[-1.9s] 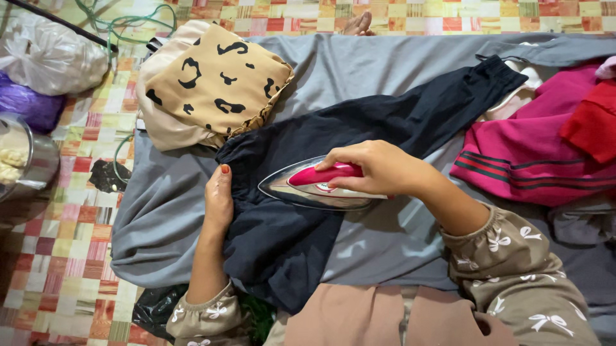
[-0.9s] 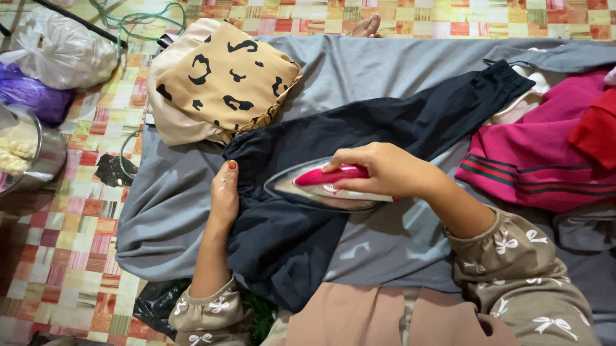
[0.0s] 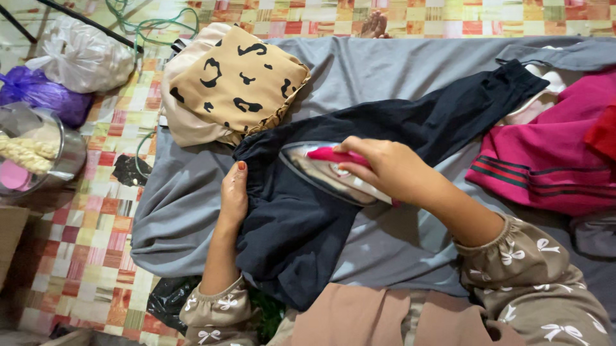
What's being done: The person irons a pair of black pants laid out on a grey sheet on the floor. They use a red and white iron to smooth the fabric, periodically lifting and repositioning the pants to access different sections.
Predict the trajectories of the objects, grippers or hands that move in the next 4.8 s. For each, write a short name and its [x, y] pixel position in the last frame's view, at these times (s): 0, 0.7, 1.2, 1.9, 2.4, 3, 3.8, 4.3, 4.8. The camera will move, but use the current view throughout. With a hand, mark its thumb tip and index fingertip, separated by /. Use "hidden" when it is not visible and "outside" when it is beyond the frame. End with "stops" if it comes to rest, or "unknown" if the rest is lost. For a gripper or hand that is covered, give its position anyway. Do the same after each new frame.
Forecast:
red and white iron: [335, 170] [346, 164] [350, 169] [337, 186] [358, 148] [343, 172] [337, 176] [383, 143] [322, 192]
black pants: [320, 201] [319, 192] [320, 193] [316, 212] [326, 180] [321, 200] [319, 202] [332, 175] [337, 153]
right hand: [340, 171]/[342, 153] [349, 161]/[353, 144] [361, 162]/[362, 143] [344, 188]/[343, 166] [363, 140]/[370, 119] [348, 169]/[353, 148] [345, 189]/[350, 167] [391, 138]/[404, 129] [341, 200]/[342, 175]

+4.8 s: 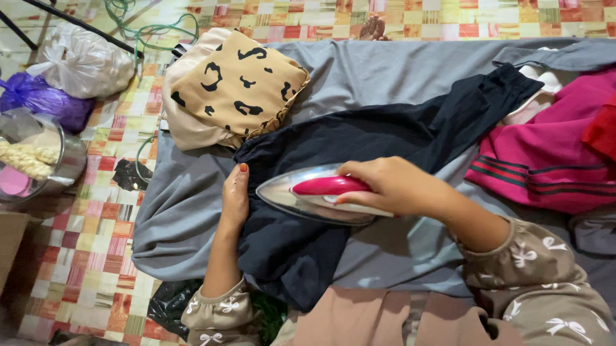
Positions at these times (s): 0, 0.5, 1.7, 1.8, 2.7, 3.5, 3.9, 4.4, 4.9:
red and white iron: [322, 194] [347, 168] [342, 172] [349, 165] [336, 184] [358, 153] [358, 154] [359, 152] [334, 187]
black pants: [337, 156] [321, 196] [322, 200] [324, 194] [320, 212] [328, 185] [328, 184] [328, 182] [335, 148]
left hand: [244, 167]/[253, 176] [247, 169]/[255, 159] [253, 171]/[255, 158] [250, 170]/[254, 157] [246, 171]/[253, 159] [247, 169]/[255, 163] [245, 169]/[253, 157] [245, 169]/[252, 156] [245, 171]/[255, 162]
right hand: [340, 201]/[342, 176] [353, 166]/[363, 147] [346, 172]/[359, 153] [352, 163]/[366, 146] [344, 186]/[354, 166] [360, 146]/[375, 134] [360, 146]/[374, 132] [361, 146]/[375, 133] [347, 193]/[353, 170]

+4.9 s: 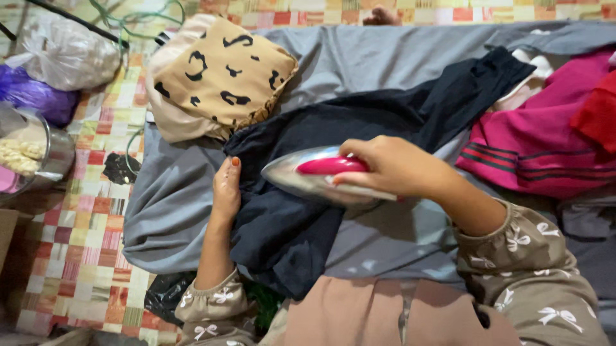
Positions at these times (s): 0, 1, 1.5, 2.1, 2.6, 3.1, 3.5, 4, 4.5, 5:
red and white iron: [326, 176] [329, 162] [350, 139] [354, 149] [345, 153] [332, 163] [357, 139] [330, 179] [339, 153] [342, 150]
black pants: [327, 136] [309, 192] [319, 170] [318, 174] [315, 176] [311, 193] [323, 169] [331, 142] [313, 181] [317, 176]
right hand: [339, 182]/[345, 159] [343, 174]/[355, 151] [350, 137]/[371, 123] [368, 150]/[379, 132] [356, 165]/[366, 142] [340, 167]/[331, 150] [367, 136]/[360, 117] [346, 182]/[335, 162] [352, 154]/[344, 137] [351, 158]/[348, 138]

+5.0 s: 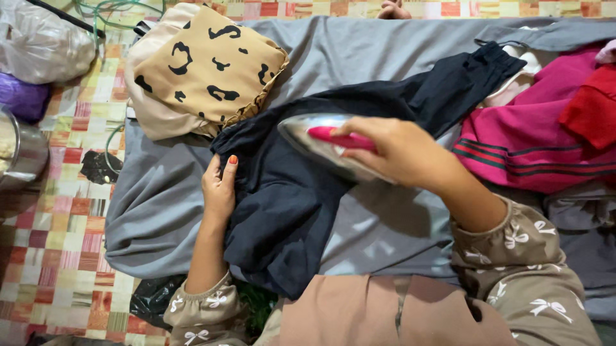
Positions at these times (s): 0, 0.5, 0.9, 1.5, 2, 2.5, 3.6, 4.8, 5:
red and white iron: [334, 147] [324, 159] [317, 169] [353, 133] [314, 177] [357, 133] [335, 141] [328, 149] [300, 180]
black pants: [307, 173] [304, 185] [303, 195] [313, 164] [315, 138] [312, 164] [309, 171] [304, 175] [316, 135]
right hand: [344, 156]/[340, 134] [338, 163]/[331, 145] [330, 174]/[325, 154] [361, 129]/[358, 109] [326, 178]/[317, 159] [363, 131]/[358, 108] [339, 137]/[338, 117] [331, 147]/[330, 129] [317, 186]/[309, 168]

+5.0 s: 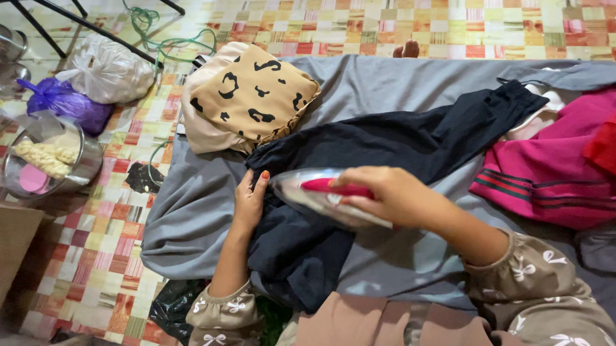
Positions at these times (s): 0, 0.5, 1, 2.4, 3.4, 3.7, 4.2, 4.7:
red and white iron: [330, 196] [346, 177] [366, 166] [348, 186] [379, 172] [360, 186] [364, 168] [370, 164]
black pants: [345, 158] [327, 202] [337, 190] [330, 213] [337, 191] [328, 207] [335, 192] [335, 188]
right hand: [346, 203]/[339, 186] [359, 177]/[352, 159] [371, 166]/[371, 144] [364, 194]/[360, 173] [392, 176]/[383, 151] [375, 190]/[367, 167] [376, 167]/[375, 147] [375, 163]/[378, 141]

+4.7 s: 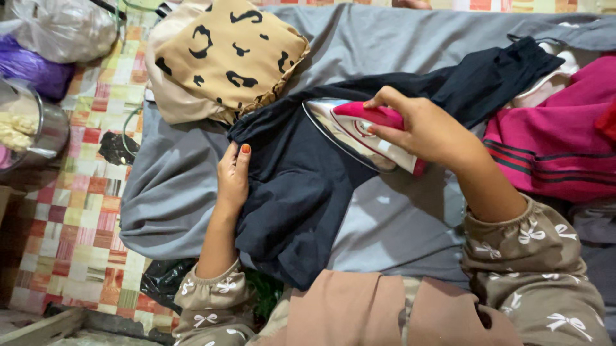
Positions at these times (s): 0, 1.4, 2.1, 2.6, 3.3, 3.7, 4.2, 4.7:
red and white iron: [362, 133] [342, 155] [358, 137] [333, 158] [331, 165] [366, 121] [382, 121] [418, 131]
black pants: [325, 160] [315, 172] [323, 161] [311, 183] [316, 187] [327, 154] [335, 156] [337, 146]
left hand: [246, 146]/[250, 132] [246, 144]/[248, 134] [246, 145]/[248, 132] [245, 145]/[247, 133] [247, 146]/[247, 134] [246, 146]/[246, 132] [273, 157]/[258, 153] [258, 152]/[242, 136]
right hand: [368, 131]/[371, 107] [350, 164]/[350, 139] [360, 137]/[362, 108] [342, 161]/[338, 139] [342, 173]/[338, 150] [372, 115]/[373, 91] [389, 117]/[387, 90] [434, 132]/[432, 103]

